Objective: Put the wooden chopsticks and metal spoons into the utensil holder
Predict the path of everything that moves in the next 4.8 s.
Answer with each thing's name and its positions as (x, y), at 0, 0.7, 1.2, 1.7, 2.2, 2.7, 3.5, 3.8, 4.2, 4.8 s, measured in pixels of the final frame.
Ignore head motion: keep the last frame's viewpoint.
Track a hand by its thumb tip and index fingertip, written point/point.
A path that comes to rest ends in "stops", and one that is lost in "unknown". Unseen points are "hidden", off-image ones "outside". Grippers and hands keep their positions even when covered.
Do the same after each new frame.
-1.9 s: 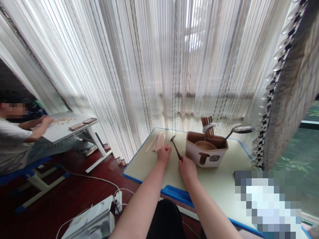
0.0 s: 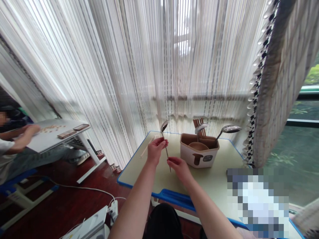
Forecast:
slotted metal spoon: (165, 141) (211, 133) (245, 113) (233, 116) (230, 125) (231, 129) (233, 129) (235, 130) (244, 125) (244, 125)
metal soup ladle: (199, 131) (199, 131) (199, 131) (199, 131) (199, 131) (199, 131) (199, 131) (208, 125) (203, 128) (215, 129)
left hand: (165, 141)/(165, 138) (214, 139)/(211, 134) (243, 119)/(241, 115) (232, 122)/(231, 119) (223, 130)/(223, 129) (219, 137)/(222, 136) (224, 134)/(225, 131) (211, 118)/(209, 115) (199, 128)/(201, 126) (217, 132)/(213, 127)
right hand: (168, 161)/(168, 158) (205, 162)/(202, 157) (223, 142)/(220, 136) (219, 142)/(215, 137) (249, 129)/(248, 124) (245, 124)/(241, 122) (245, 126)/(241, 122) (237, 123)/(231, 117) (213, 126)/(208, 122) (228, 131)/(220, 122)

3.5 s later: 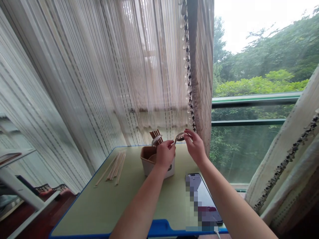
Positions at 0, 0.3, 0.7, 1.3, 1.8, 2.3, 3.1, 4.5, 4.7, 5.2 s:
metal soup ladle: (156, 141) (158, 138) (157, 140) (167, 139) (174, 136) (179, 136) (181, 138) (179, 140) stops
left hand: (174, 144)/(175, 141) (155, 133)/(156, 129) (152, 142)/(154, 139) (166, 143)/(165, 138) (174, 138)/(171, 134) (183, 138)/(178, 134) (178, 142)/(180, 136) (159, 144)/(162, 141) (145, 146)/(149, 143) (107, 163)/(110, 160)
right hand: (186, 135)/(185, 131) (177, 134)/(174, 129) (161, 138)/(158, 135) (176, 141)/(170, 132) (182, 139)/(176, 129) (188, 139)/(182, 130) (188, 135)/(188, 131) (187, 143)/(184, 137) (173, 151)/(169, 144) (121, 172)/(117, 168)

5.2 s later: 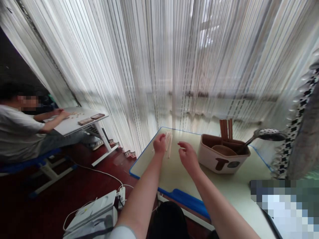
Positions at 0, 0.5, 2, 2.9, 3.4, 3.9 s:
pair of light wooden chopsticks: (170, 146) (171, 145) (173, 143) (203, 118) (192, 125) (196, 130)
left hand: (164, 138)/(166, 136) (163, 136)/(168, 136) (174, 142)/(173, 138) (211, 123)/(210, 121) (201, 128)/(200, 126) (203, 135)/(203, 132)
right hand: (181, 149)/(177, 144) (171, 157)/(170, 157) (181, 153)/(178, 151) (214, 135)/(210, 134) (209, 141)/(207, 139) (209, 147)/(211, 152)

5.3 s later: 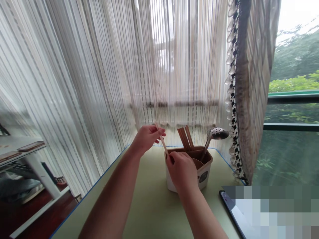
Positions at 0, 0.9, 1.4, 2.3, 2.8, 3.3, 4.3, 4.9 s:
pair of light wooden chopsticks: (163, 141) (165, 149) stops
pair of light wooden chopsticks: (127, 166) (127, 166) (127, 166) (127, 166) (127, 166) (132, 167) (139, 163) (143, 166)
left hand: (166, 129)/(166, 133) (166, 136)/(164, 140) (166, 144)/(164, 145) (130, 155)/(130, 155) (138, 169)/(138, 167) (135, 172)/(136, 170) (139, 170)/(139, 169) (145, 179)/(145, 176)
right hand: (172, 156)/(171, 160) (169, 155)/(168, 153) (170, 154)/(168, 152) (145, 177)/(142, 172) (146, 176)/(145, 170) (147, 176)/(146, 171) (147, 176)/(146, 171) (149, 167)/(149, 164)

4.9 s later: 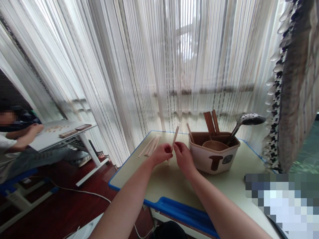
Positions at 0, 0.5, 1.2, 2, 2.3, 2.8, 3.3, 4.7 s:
pair of light wooden chopsticks: (175, 139) (175, 142) (173, 148) (172, 149) (164, 144) (162, 146) (164, 127) (191, 112)
left hand: (170, 155)/(171, 153) (173, 160)/(175, 158) (174, 164)/(177, 163) (165, 156)/(170, 146) (166, 147)/(167, 145) (163, 143)/(163, 141) (168, 131)/(169, 129) (195, 110)/(194, 110)
right hand: (176, 145)/(174, 143) (176, 145)/(175, 145) (175, 144)/(174, 144) (176, 148)/(176, 150) (173, 148)/(171, 152) (170, 152)/(170, 149) (175, 146)/(173, 145) (196, 135)/(193, 135)

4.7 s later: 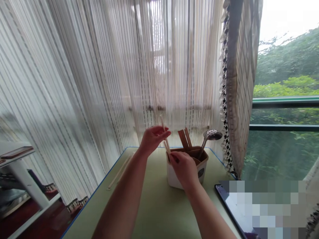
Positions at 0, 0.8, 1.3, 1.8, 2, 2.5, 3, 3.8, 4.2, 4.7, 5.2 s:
pair of light wooden chopsticks: (165, 135) (161, 140) (165, 141) (164, 146) (164, 146) (167, 147) (167, 149) (167, 152) stops
left hand: (170, 132)/(169, 130) (164, 128)/(162, 130) (168, 133)/(164, 135) (163, 136)/(159, 134) (163, 139)/(161, 138) (167, 143)/(165, 143) (169, 143)/(168, 139) (134, 159)/(135, 157) (132, 172)/(131, 169) (131, 171)/(131, 169) (129, 171)/(131, 170)
right hand: (172, 155)/(169, 154) (170, 156)/(169, 157) (170, 157)/(170, 157) (170, 157)/(169, 156) (170, 158)/(169, 157) (170, 158)/(170, 157) (169, 158)/(170, 158) (145, 183)/(141, 179) (145, 184)/(141, 180) (145, 183)/(142, 181) (148, 177)/(146, 175)

